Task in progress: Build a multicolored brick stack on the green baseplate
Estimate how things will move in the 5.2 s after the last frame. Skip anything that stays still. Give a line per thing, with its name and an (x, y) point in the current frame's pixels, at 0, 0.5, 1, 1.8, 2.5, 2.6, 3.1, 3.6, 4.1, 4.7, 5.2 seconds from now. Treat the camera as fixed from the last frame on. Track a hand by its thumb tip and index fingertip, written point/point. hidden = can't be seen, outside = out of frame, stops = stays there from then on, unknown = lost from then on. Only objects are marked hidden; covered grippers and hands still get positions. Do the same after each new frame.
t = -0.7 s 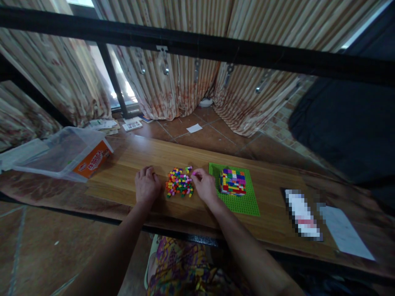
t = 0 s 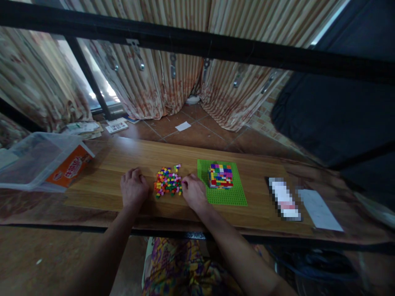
small pink brick: (182, 180) (205, 182) (226, 176) (224, 175) (225, 176) (225, 175) hidden hidden hidden hidden hidden
small green brick: hidden hidden hidden hidden hidden hidden hidden (179, 195) (182, 191) (217, 184) (223, 173)
right hand: (184, 182)/(182, 186) (209, 187)/(202, 183) (229, 176)/(226, 176) (228, 178)/(222, 175) (228, 180)/(222, 176) (228, 179)/(222, 176) (225, 196)/(218, 190) (180, 197)/(180, 191) (185, 193)/(179, 191) (219, 186)/(215, 185) (226, 174)/(218, 167)

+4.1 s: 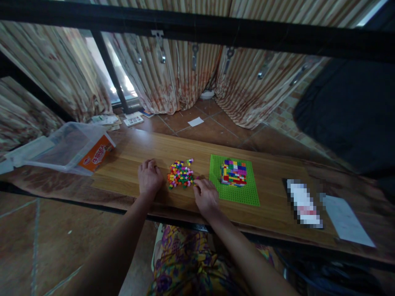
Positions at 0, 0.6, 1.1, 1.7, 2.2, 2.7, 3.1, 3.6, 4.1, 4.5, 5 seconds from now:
small green brick: (194, 184) (230, 180) (237, 170) (238, 171) (235, 171) (237, 171) hidden hidden hidden hidden hidden
small toy brick: hidden hidden hidden hidden hidden hidden hidden hidden hidden (192, 180) (234, 172)
right hand: (197, 186)/(192, 184) (233, 183)/(228, 181) (241, 171)/(233, 164) (241, 171)/(237, 163) (237, 171)/(233, 173) (239, 170)/(235, 173) (240, 174)/(232, 174) (233, 184)/(226, 178) (193, 183)/(188, 184) (194, 181)/(190, 184) (238, 172)/(234, 173)

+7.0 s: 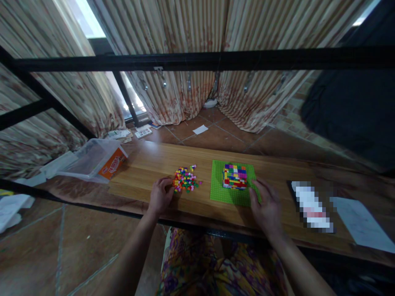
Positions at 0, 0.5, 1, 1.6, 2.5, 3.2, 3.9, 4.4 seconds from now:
small yellow brick: hidden (178, 179) (225, 169) (227, 168) (228, 167) hidden hidden hidden
left hand: (173, 187)/(173, 183) (179, 182)/(181, 182) (224, 170)/(226, 169) (227, 169)/(229, 170) (226, 168)/(230, 169) (226, 168)/(231, 161) (223, 171)/(230, 164) (210, 175)/(214, 168)
right hand: (252, 190)/(251, 181) (278, 210)/(273, 204) (268, 194)/(262, 193) stops

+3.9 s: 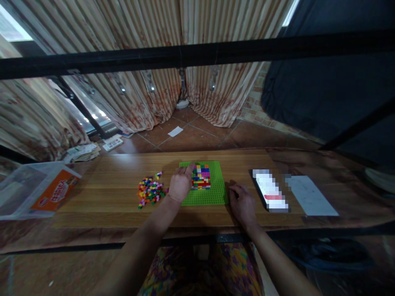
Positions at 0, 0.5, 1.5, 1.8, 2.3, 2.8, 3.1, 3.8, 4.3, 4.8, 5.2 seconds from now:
small purple brick: hidden hidden hidden hidden (138, 192) (148, 189) (183, 175) (189, 168) stops
left hand: (188, 175)/(194, 165) (172, 183)/(177, 174) (145, 207)/(147, 205) (148, 206)/(149, 201) (137, 197)/(142, 193) (150, 191)/(152, 189) (181, 177)/(186, 177) (187, 171)/(190, 170) stops

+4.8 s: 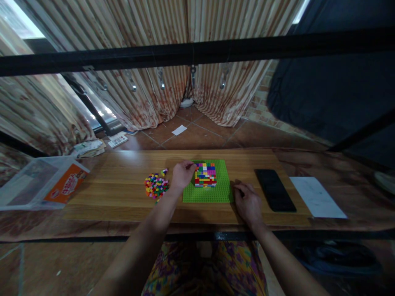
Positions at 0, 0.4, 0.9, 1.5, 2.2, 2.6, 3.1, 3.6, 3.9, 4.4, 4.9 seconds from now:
small orange brick: hidden hidden hidden (149, 193) (172, 187) (195, 172) (197, 169) stops
left hand: (194, 166)/(196, 167) (194, 166)/(196, 167) (158, 194)/(160, 191) (147, 196)/(149, 194) (170, 188)/(172, 188) (193, 174)/(195, 175) (195, 171)/(195, 171) (195, 170)/(195, 173) (195, 170)/(195, 172) (196, 171)/(197, 170) (196, 171)/(198, 171)

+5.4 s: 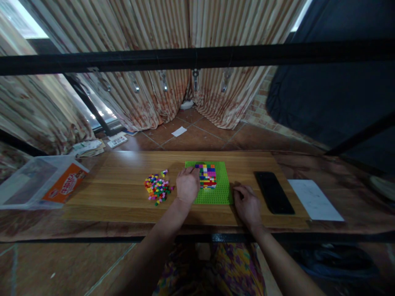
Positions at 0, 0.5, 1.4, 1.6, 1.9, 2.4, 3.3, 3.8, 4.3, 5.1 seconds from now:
small red brick: hidden hidden hidden hidden hidden hidden hidden hidden (179, 174) (196, 170)
left hand: (197, 174)/(199, 174) (196, 179)/(198, 171) (150, 199)/(153, 198) (153, 199)/(154, 197) (152, 201)/(154, 193) (152, 195)/(155, 192) (151, 194)/(154, 193) (151, 195)/(152, 196) (178, 177)/(182, 178) (193, 172)/(194, 159)

